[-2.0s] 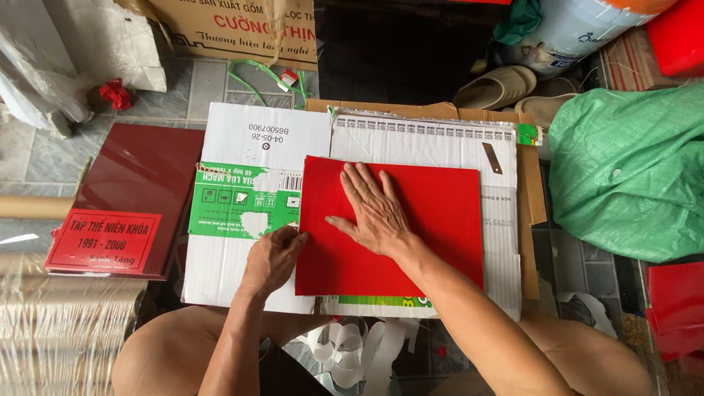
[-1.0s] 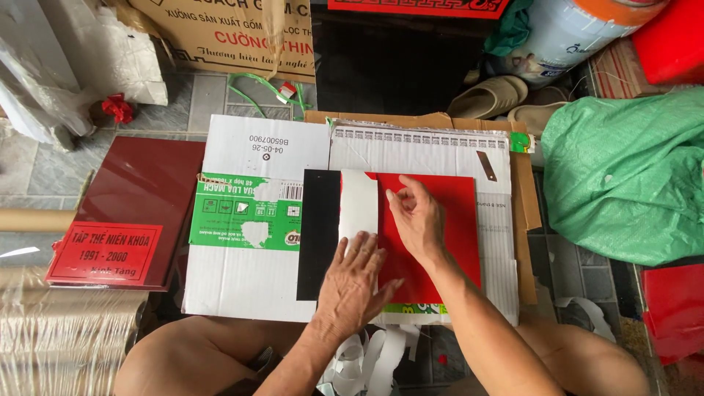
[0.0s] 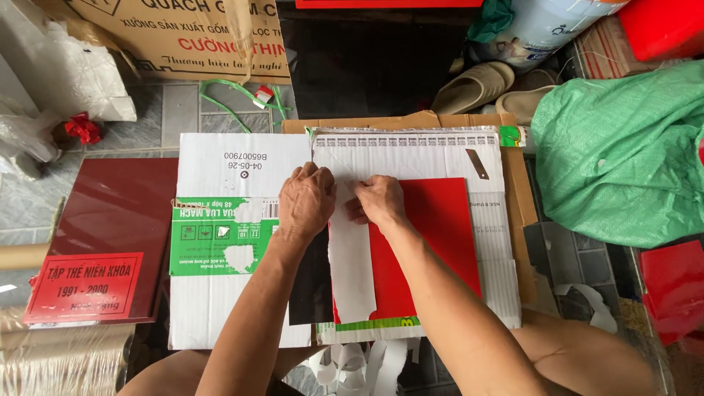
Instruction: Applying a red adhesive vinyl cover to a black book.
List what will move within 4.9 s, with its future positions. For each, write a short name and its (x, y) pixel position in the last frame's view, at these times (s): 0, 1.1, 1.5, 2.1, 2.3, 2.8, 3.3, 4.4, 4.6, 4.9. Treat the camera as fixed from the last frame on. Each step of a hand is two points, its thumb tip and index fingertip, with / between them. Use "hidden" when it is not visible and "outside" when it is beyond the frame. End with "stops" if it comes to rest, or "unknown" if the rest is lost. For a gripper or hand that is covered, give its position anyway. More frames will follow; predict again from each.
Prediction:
wide torn white backing paper strip: (345, 255) (347, 252) (347, 262) (345, 268) (345, 276) (351, 287) (350, 285) (355, 330) (355, 343) (357, 342)
narrow white backing paper strip: (364, 253) (365, 251) (365, 247) (360, 243) (360, 242) (359, 240) (358, 238) (357, 248) stops
left hand: (330, 183)/(327, 183) (332, 204)/(337, 201) (336, 237)/(338, 233) (346, 297)/(349, 288) (351, 317)/(352, 311) (360, 343)/(361, 332) (318, 280)/(320, 242) (345, 363)/(349, 342) (345, 380)/(350, 359) (345, 377)/(351, 352)

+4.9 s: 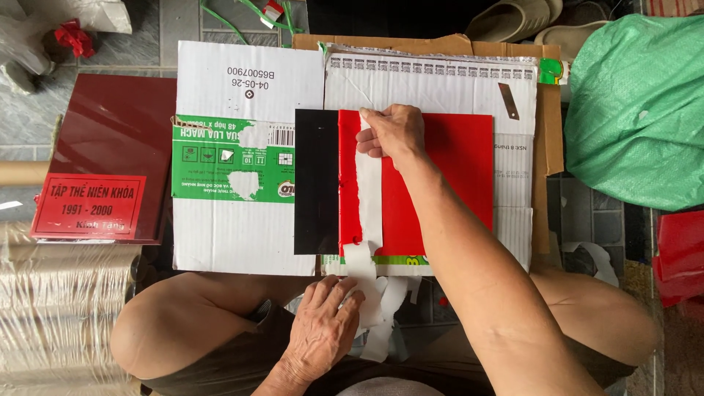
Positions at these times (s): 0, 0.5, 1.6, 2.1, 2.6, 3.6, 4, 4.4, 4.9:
red adhesive vinyl sheet: (415, 184) (415, 185) (416, 185) (415, 184) (417, 191) (416, 197) (416, 192) (398, 188) (396, 184)
wide torn white backing paper strip: (364, 280) (368, 267) (370, 268) (368, 286) (368, 317) hidden hidden hidden hidden
narrow white backing paper strip: (370, 188) (369, 188) (370, 188) (370, 187) (372, 193) (356, 196) hidden hidden hidden
left hand: (350, 313)/(357, 289) (352, 275)/(360, 250) (351, 272)/(355, 248) (357, 305)/(360, 281) (346, 279)/(336, 247) (349, 212)/(335, 187) (331, 193)/(324, 181) (302, 187)/(301, 192) (299, 183)/(298, 190)
right hand: (364, 111)/(371, 124) (365, 112)/(370, 124) (365, 110)/(369, 123) (366, 110)/(370, 122) (367, 113)/(370, 129) (386, 196)/(377, 191) (349, 213)/(334, 200) (349, 174)/(361, 128) (330, 253)/(329, 182)

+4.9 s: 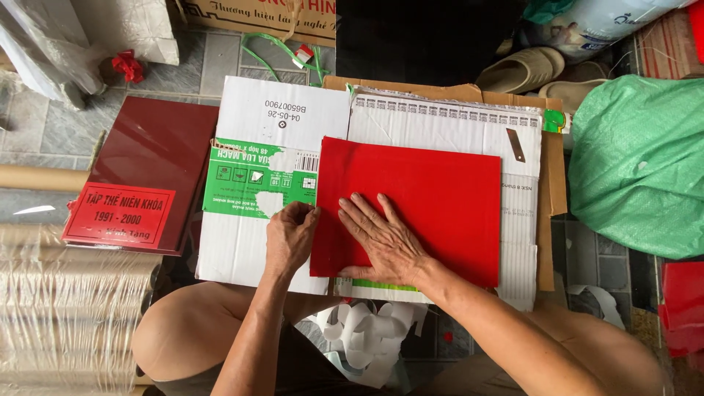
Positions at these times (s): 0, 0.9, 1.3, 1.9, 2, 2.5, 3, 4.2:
red adhesive vinyl sheet: (407, 213) (404, 214) (405, 214) (407, 222) (411, 227) (414, 224) stops
narrow white backing paper strip: hidden hidden hidden hidden hidden (340, 185) (322, 175) hidden
left hand: (316, 206)/(315, 213) (315, 210)/(313, 214) (311, 205)/(309, 208) (317, 198)/(316, 202) (323, 187)/(322, 191) (351, 168)/(342, 146) (326, 152)/(333, 153) (319, 212)/(320, 214)
right hand: (341, 276)/(344, 207) (331, 211)/(344, 151) (328, 283)/(334, 217) (334, 319)/(343, 255) (346, 289)/(363, 232) (349, 270)/(372, 220) stops

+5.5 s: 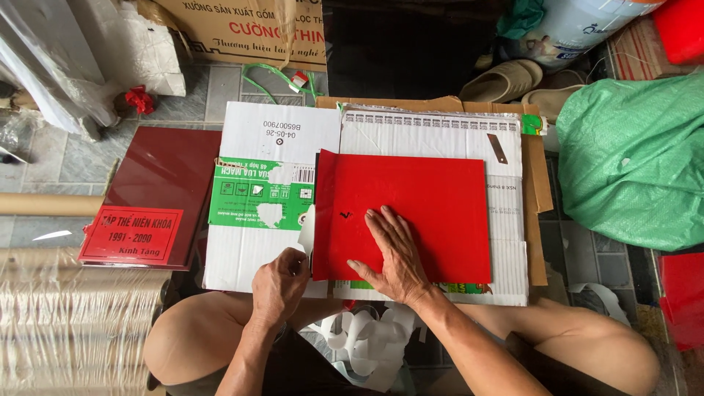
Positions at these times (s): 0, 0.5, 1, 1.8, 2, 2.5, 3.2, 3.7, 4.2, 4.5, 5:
narrow white backing paper strip: (308, 231) (308, 249) (308, 269) (310, 311) (312, 313) (298, 326) (315, 293) (312, 299) (313, 284) (311, 281) (315, 292)
left hand: (305, 262)/(304, 262) (302, 296)/(297, 293) (302, 327)/(300, 320) (314, 239)/(314, 233) (319, 245)/(319, 239) (319, 254)/(315, 248) (310, 255)/(308, 253) (314, 251)/(313, 255) (314, 263)/(319, 256) (309, 274)/(313, 262) (310, 270)/(312, 270)
right hand: (349, 265)/(367, 215) (322, 298)/(300, 263) (317, 314)/(295, 293) (315, 363)/(308, 355) (316, 371)/(308, 361) (318, 377)/(305, 362) (323, 279)/(327, 273) (320, 290)/(325, 260) (321, 296)/(329, 257) (323, 297)/(330, 258) (310, 351)/(317, 324)

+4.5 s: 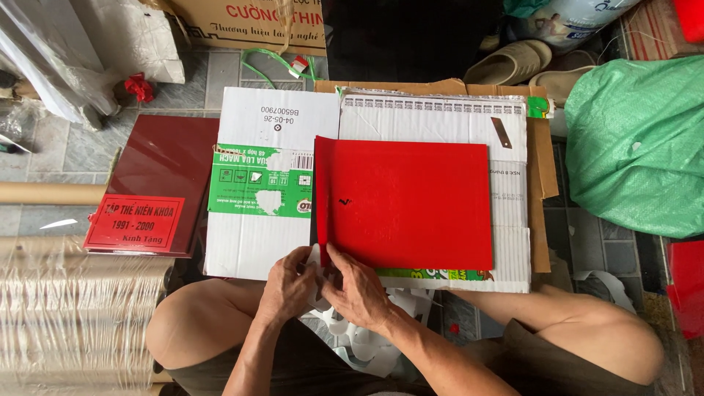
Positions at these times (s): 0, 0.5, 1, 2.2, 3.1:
narrow white backing paper strip: (313, 270) (317, 281) (309, 312) hidden hidden
left hand: (311, 262)/(315, 250) (311, 259)/(314, 259) (326, 230)/(321, 229) (309, 243)/(307, 236) (301, 255)/(300, 250)
right hand: (326, 286)/(332, 246) (313, 339)/(320, 312) (328, 353)/(340, 354) (323, 204)/(326, 143) (329, 283)/(315, 222)

